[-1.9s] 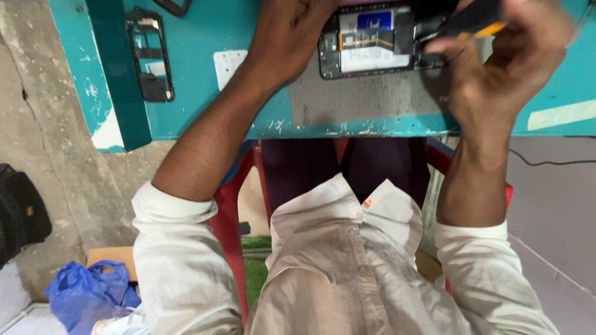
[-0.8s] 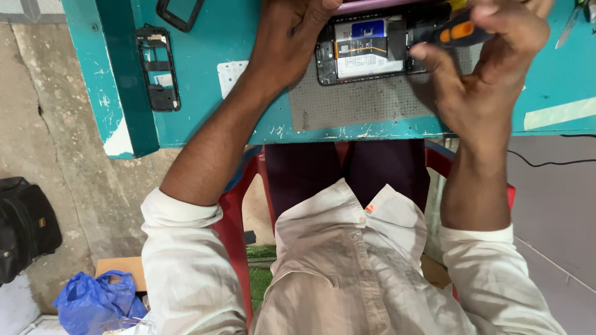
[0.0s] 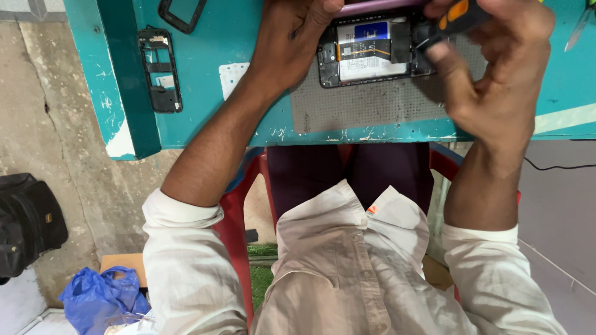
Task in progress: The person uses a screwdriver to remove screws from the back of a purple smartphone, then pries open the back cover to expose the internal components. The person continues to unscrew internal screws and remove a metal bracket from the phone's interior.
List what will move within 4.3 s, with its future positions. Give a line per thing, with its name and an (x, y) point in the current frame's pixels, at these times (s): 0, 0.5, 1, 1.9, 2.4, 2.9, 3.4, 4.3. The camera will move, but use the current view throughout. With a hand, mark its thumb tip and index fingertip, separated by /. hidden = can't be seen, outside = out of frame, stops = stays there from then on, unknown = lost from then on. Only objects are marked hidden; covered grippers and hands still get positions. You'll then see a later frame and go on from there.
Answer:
black and orange screwdriver: (458, 19) (466, 26) (481, 24) (474, 27) (480, 19) (478, 23) (479, 24) (488, 23)
purple phone back cover: (393, 5) (397, 6) (406, 6) (413, 4) stops
left hand: (334, 13)/(330, 30) (334, 12)/(324, 41) (326, 18)/(348, 8) stops
right hand: (431, 51)/(483, 17) (424, 58)/(493, 20) (415, 36)/outside (427, 46)/(513, 14) (427, 60)/(505, 23) (439, 57)/(525, 10) (427, 59)/(526, 14) (430, 48)/(533, 11)

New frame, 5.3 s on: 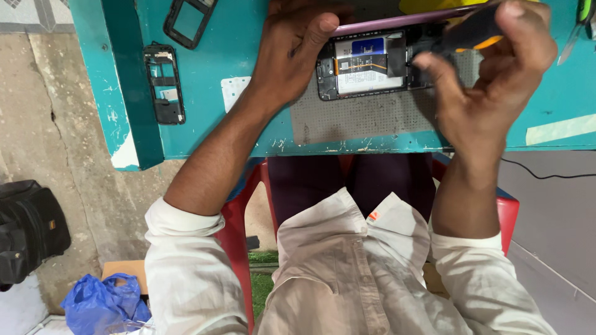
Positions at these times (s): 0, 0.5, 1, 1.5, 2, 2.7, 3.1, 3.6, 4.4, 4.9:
black and orange screwdriver: (473, 33) (485, 30) (479, 30) (476, 28) (476, 24) (447, 9) (442, 8) stops
purple phone back cover: (406, 20) (401, 18) (397, 19) (393, 19) (388, 18) (383, 16) stops
left hand: (329, 33)/(344, 21) (329, 33)/(342, 25) (324, 38)/(344, 22) (322, 38)/(344, 21) (322, 29)/(322, 48) (317, 18)/(307, 54) (319, 12)/(303, 54) (323, 14)/(307, 50) (313, 20)/(308, 48) (319, 14)/(300, 55)
right hand: (414, 66)/(512, 19) (430, 27)/outside (427, 18)/(532, 5) (424, 16)/outside (428, 19)/outside (431, 22)/outside (427, 5)/outside (452, 16)/outside (449, 22)/(471, 2) (425, 28)/outside

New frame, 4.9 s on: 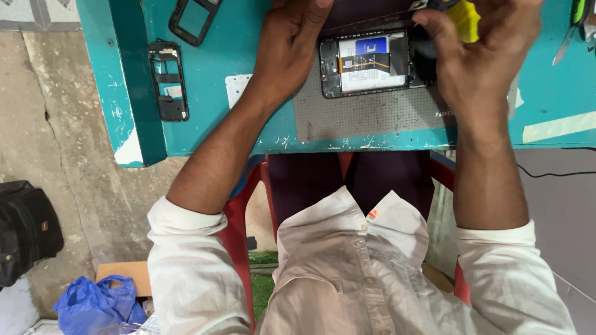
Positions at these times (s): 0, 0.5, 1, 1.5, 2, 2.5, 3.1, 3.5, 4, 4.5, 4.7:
black and orange screwdriver: (441, 4) (447, 6) (451, 3) (456, 1) (459, 1) (459, 0) outside outside outside outside outside
left hand: (321, 7)/(301, 50) (323, 6)/(300, 48) (325, 6)/(304, 44) (323, 7)/(315, 40) (319, 11)/(321, 35) (323, 7)/(313, 39) (319, 3)/(304, 42) outside/(306, 38) outside/(304, 43) (320, 1)/(306, 43) (323, 1)/(308, 39)
right hand: (427, 23)/outside (435, 26)/outside (460, 22)/outside (453, 20)/outside (455, 21)/outside (434, 32)/outside (416, 23)/outside (435, 28)/outside (444, 32)/outside (429, 30)/outside (451, 31)/outside

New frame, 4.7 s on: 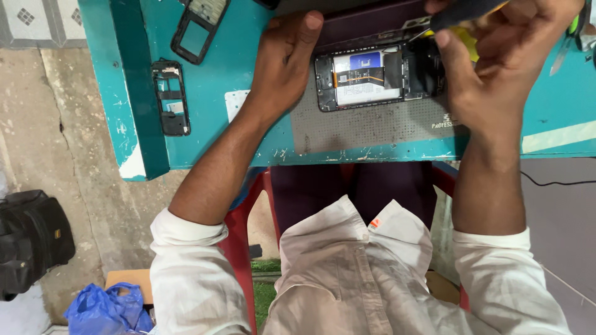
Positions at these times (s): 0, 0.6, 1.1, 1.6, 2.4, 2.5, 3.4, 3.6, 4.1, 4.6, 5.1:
black and orange screwdriver: (466, 12) (455, 13) (466, 19) (526, 28) (535, 36) (534, 37) (519, 42) (510, 45) (518, 39) stops
left hand: (317, 25)/(307, 57) (318, 23)/(309, 56) (318, 26)/(307, 55) (315, 25)/(302, 58) (318, 25)/(298, 60) (318, 26)/(300, 60) (318, 30)/(303, 61) (318, 26)/(299, 60) (317, 28)/(299, 62) stops
right hand: (442, 48)/(522, 0) (419, 51)/(492, 1) (429, 45)/outside (477, 54)/(560, 26) (483, 54)/(586, 29) (482, 55)/(588, 30) (469, 54)/(573, 23) (460, 57)/(558, 27) (471, 58)/(571, 26) (466, 57)/(570, 26) (466, 53)/(569, 24)

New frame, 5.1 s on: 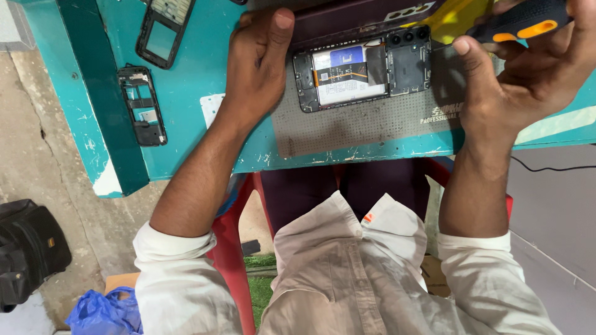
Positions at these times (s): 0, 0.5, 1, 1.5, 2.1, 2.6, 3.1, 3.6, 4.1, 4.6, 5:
black and orange screwdriver: (514, 23) (485, 21) (490, 20) (491, 22) (489, 33) (471, 42) (497, 31) (493, 17) (491, 28) (487, 38) (491, 25)
left hand: (285, 26)/(273, 65) (286, 24)/(272, 64) (287, 23)/(275, 59) (287, 23)/(280, 57) (291, 25)/(289, 54) (287, 22)/(282, 52) (287, 20)/(273, 59) (285, 19)/(282, 51) (285, 23)/(277, 60) (286, 26)/(280, 60) (286, 26)/(273, 63)
right hand: (458, 41)/(575, 7) (439, 44)/outside (450, 41)/outside (476, 30)/outside (458, 37)/(512, 17) (447, 50)/(489, 33) (466, 39)/(541, 18) (477, 40)/(543, 4) (465, 50)/(541, 11) (460, 55)/(522, 28) (462, 49)/outside

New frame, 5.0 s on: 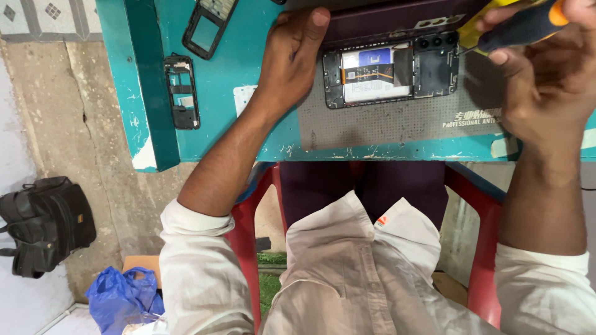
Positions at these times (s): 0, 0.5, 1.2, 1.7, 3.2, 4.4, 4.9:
black and orange screwdriver: (517, 29) (526, 37) (526, 24) (533, 20) (526, 26) (552, 64) (542, 74)
left hand: (322, 22)/(305, 58) (317, 28)/(328, 46) (320, 20)/(311, 55) (323, 17)/(323, 46) (323, 19)/(307, 56) stops
right hand: (487, 53)/outside (478, 68)/(565, 25) (480, 59)/(573, 14) (472, 50)/(582, 10) (477, 54)/(573, 12) (491, 84)/outside (485, 89)/outside

